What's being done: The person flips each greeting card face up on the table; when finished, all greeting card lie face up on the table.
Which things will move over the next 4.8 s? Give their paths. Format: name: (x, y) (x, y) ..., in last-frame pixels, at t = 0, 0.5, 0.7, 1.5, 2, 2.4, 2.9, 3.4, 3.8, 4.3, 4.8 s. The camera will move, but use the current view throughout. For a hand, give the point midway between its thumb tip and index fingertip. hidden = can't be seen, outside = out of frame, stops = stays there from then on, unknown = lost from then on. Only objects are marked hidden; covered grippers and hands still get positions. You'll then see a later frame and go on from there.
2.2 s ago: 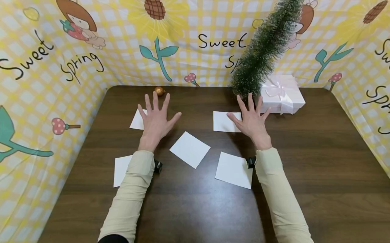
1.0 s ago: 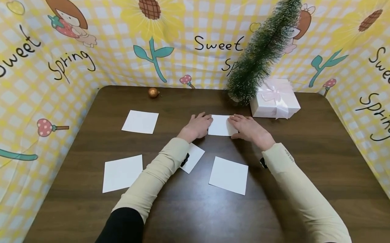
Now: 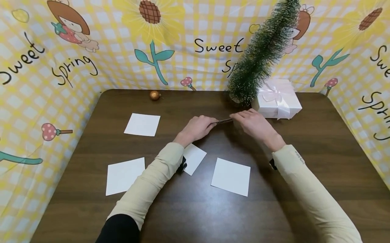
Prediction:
left hand: (210, 124) (208, 127) (209, 123) (205, 122) (201, 125) (200, 127) (199, 124) (203, 131) (208, 155) (208, 163) (207, 165)
right hand: (227, 118) (229, 122) (230, 122) (228, 121) (225, 126) (224, 130) (224, 130) (222, 134) (222, 157) (225, 171) (231, 180)

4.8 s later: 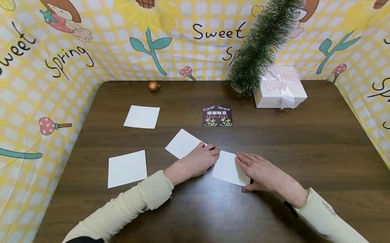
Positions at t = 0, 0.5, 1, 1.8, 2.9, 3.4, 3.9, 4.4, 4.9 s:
white calligraphy greeting card: (232, 168) (230, 161) (229, 150) (229, 136) (230, 143) (231, 144) (212, 148) stops
left hand: (208, 158) (207, 158) (207, 152) (207, 143) (208, 153) (207, 153) (196, 139) (171, 134) (171, 136)
right hand: (232, 173) (231, 167) (233, 146) (231, 137) (236, 146) (237, 147) (224, 140) (188, 148) (181, 156)

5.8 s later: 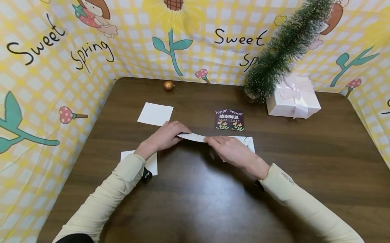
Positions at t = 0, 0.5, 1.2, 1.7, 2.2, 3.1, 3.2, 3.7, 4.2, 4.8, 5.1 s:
purple floral greeting card: (194, 138) (198, 134) (194, 119) (193, 122) (192, 122) (185, 125) (184, 125) (181, 126) stops
left hand: (181, 136) (183, 139) (181, 128) (176, 129) (176, 130) (173, 127) (171, 127) (145, 135) (115, 148) stops
right hand: (203, 143) (207, 137) (205, 122) (202, 128) (201, 127) (197, 127) (194, 127) (164, 139) (141, 163) (140, 166) (144, 162)

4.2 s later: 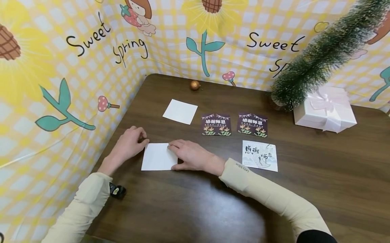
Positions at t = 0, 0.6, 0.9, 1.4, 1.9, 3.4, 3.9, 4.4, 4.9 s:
pale pink greeting card: (160, 157) (161, 154) (162, 153) (166, 144) (178, 134) (203, 125) (207, 132) (211, 127) (218, 130)
left hand: (142, 139) (140, 142) (141, 142) (146, 140) (164, 137) (187, 124) (195, 123) (196, 118) (202, 127)
right hand: (165, 156) (164, 158) (167, 156) (169, 143) (185, 126) (208, 127) (211, 128) (214, 131) (222, 130)

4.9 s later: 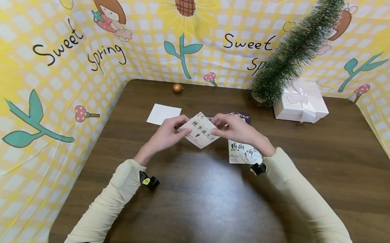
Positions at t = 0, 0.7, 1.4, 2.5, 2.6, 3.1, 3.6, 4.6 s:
pale pink greeting card: (200, 130) (207, 129) (206, 131) (204, 150) stops
left hand: (186, 129) (187, 130) (185, 133) (183, 152) (183, 152) (167, 127) (148, 108) (145, 112)
right hand: (205, 130) (214, 128) (213, 138) (214, 155) (214, 154) (193, 129) (165, 120) (167, 119)

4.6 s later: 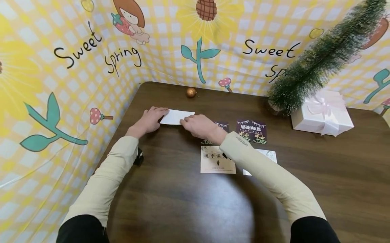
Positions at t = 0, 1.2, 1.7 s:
pale pink greeting card: (177, 117) (187, 125) (178, 130)
left hand: (158, 116) (169, 126) (160, 135)
right hand: (180, 124) (188, 125) (189, 132)

